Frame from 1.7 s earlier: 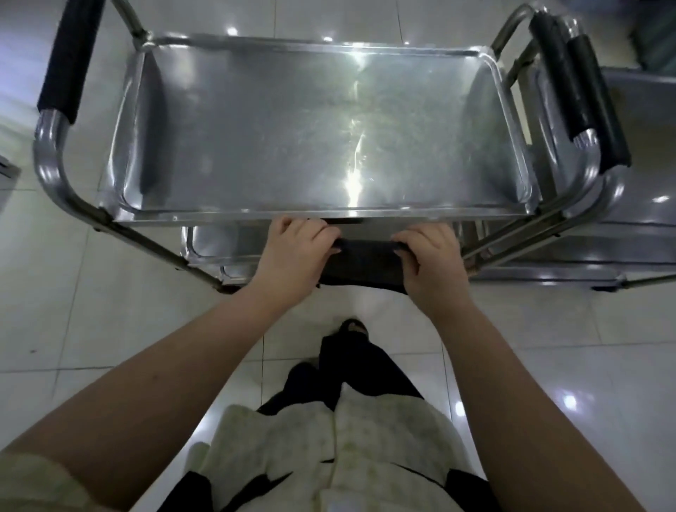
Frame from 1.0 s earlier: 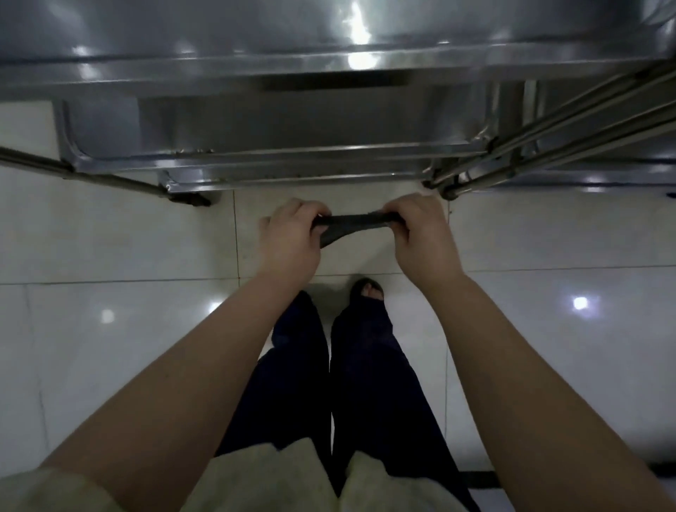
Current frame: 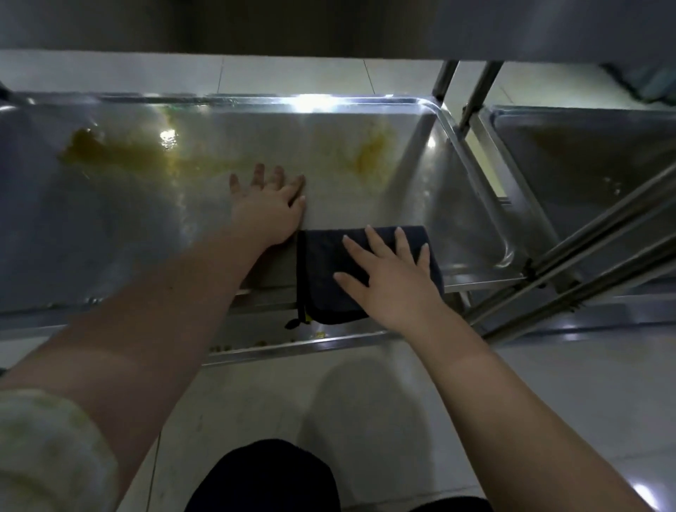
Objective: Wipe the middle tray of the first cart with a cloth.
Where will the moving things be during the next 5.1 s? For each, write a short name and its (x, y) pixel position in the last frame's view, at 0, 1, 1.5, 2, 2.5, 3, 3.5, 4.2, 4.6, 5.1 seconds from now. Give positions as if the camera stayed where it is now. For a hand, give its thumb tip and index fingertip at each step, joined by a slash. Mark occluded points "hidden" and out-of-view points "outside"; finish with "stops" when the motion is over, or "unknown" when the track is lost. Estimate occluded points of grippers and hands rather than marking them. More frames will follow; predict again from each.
dark gray and yellow folded cloth: (368, 272) (391, 238) (358, 252) (382, 259) (342, 180) (347, 174) (349, 237) (405, 151) (333, 163) (381, 147)
left hand: (302, 194)/(299, 172) (288, 190)/(284, 166) (284, 191)/(285, 167) (283, 190)/(283, 166) (279, 189)/(278, 161) stops
right hand: (336, 271)/(344, 232) (366, 235)/(366, 199) (328, 253)/(322, 215) (357, 264)/(348, 226) (310, 180)/(314, 154) (316, 168)/(319, 142) (319, 243)/(315, 206) (377, 144)/(387, 124) (303, 166)/(300, 139) (349, 141)/(359, 121)

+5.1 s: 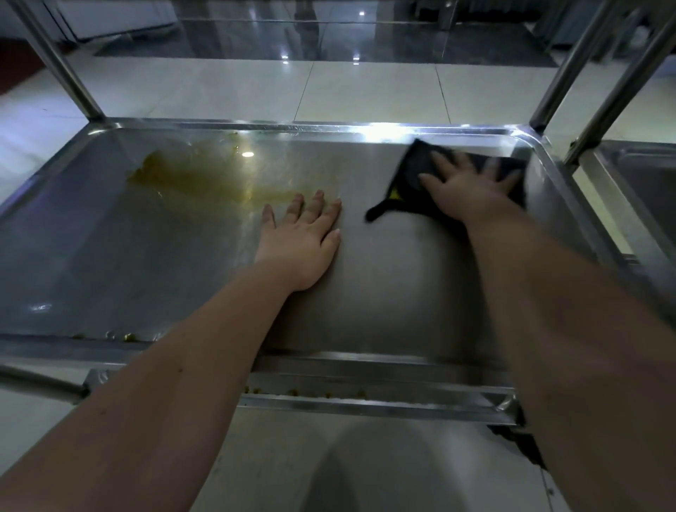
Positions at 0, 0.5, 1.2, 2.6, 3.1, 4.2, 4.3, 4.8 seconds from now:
dark gray and yellow folded cloth: (459, 186) (409, 324) (456, 190) (553, 280) (584, 307) (252, 298) (238, 293) (288, 179)
left hand: (335, 227)/(336, 196) (320, 221)/(318, 192) (321, 220)/(317, 191) (326, 225)/(322, 195) (326, 225)/(321, 197) (305, 301)/(291, 246) (294, 301)/(280, 242) (337, 181)/(321, 150)
right hand: (421, 178)/(435, 154) (363, 333)/(368, 275) (421, 181)/(431, 156) (506, 262)/(526, 230) (529, 297)/(536, 251) (366, 228)/(377, 198) stops

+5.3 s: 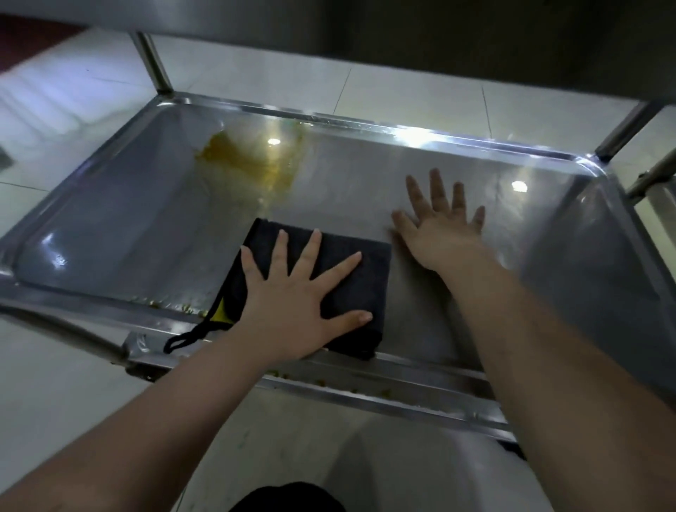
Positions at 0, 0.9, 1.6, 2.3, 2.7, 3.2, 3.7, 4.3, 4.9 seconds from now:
dark gray and yellow folded cloth: (306, 287) (272, 249) (257, 175) (249, 210) (276, 162) (241, 291) (258, 171) (335, 184) (317, 179)
left hand: (367, 312)/(356, 246) (318, 266)/(319, 215) (302, 186)/(296, 154) (291, 221)/(292, 182) (319, 168)/(312, 137) (283, 328)/(295, 261) (301, 178)/(295, 148) (378, 198)/(371, 163) (366, 186)/(354, 154)
right hand: (398, 211)/(413, 177) (386, 210)/(399, 184) (384, 212)/(397, 186) (377, 220)/(393, 190) (367, 227)/(376, 193) (374, 228)/(380, 193) (438, 235)/(449, 204) (437, 228)/(452, 199) (438, 229)/(450, 199)

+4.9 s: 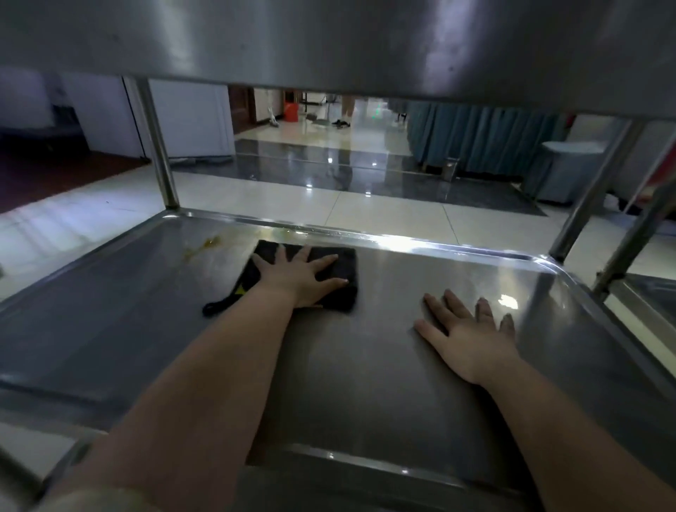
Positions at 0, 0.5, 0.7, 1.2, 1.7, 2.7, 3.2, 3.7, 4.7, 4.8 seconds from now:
dark gray and yellow folded cloth: (299, 276) (238, 269) (289, 271) (251, 269) (273, 284) (115, 367) (342, 367) (411, 343) (293, 300) (295, 300)
left hand: (345, 281)/(333, 254) (282, 271)/(267, 248) (338, 273)/(322, 249) (292, 276)/(278, 251) (317, 290)/(305, 260) (174, 383)/(179, 333) (293, 303)/(308, 281) (275, 318)/(284, 291) (196, 283)/(209, 260) (136, 292)/(153, 268)
right hand: (418, 319)/(426, 292) (416, 317)/(425, 289) (415, 318)/(424, 291) (414, 319)/(423, 292) (409, 324)/(423, 293) (403, 324)/(420, 298) (311, 338)/(328, 300) (352, 330)/(374, 295) (252, 301)/(268, 272) (249, 305)/(266, 276)

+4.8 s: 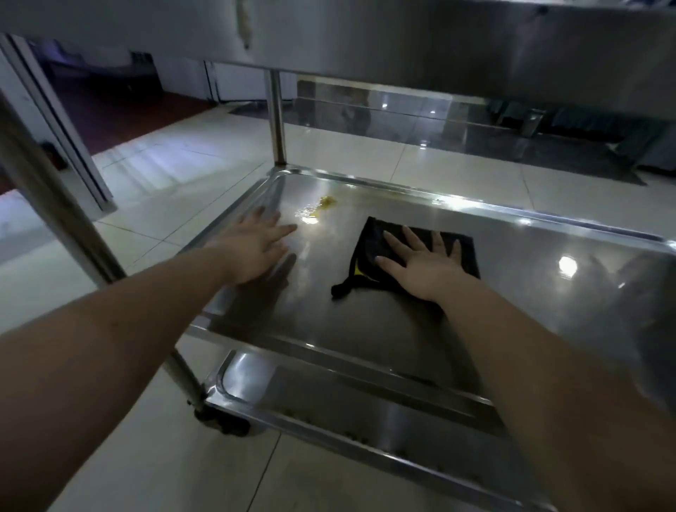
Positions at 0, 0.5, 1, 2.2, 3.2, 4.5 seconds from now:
dark gray and yellow folded cloth: (416, 259) (281, 285) (257, 269) (240, 270) (227, 280) (296, 296)
left hand: (286, 239)/(292, 218) (232, 219)/(233, 206) (297, 279)/(295, 244) (273, 291)/(284, 252) (249, 308)/(261, 264) (331, 327)/(339, 278)
right hand: (378, 259)/(386, 234) (230, 287)/(246, 252) (343, 247)/(347, 230) (336, 258)/(346, 230) (338, 257)/(348, 230) (392, 250)/(401, 226)

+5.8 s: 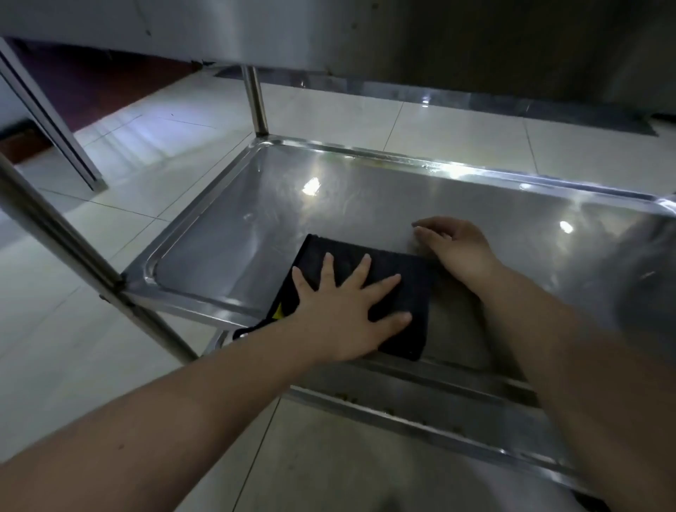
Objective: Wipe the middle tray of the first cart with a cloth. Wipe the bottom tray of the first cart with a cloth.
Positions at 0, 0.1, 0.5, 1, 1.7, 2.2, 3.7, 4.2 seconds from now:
dark gray and yellow folded cloth: (354, 298) (356, 297) (364, 300) (406, 374) outside (503, 433) (460, 419) (512, 417)
left hand: (405, 316)/(396, 273) (370, 270)/(371, 249) (347, 255)/(349, 243) (333, 318)/(336, 306) outside/(470, 495) (431, 408)/(435, 384) (396, 381)/(409, 360) (409, 374)/(415, 355)
right hand: (413, 226)/(408, 228) (403, 250)/(403, 251) (394, 271)/(399, 264) (453, 352)/(463, 346) outside (483, 428)/(486, 402) (421, 415)/(428, 376) (469, 403)/(482, 375)

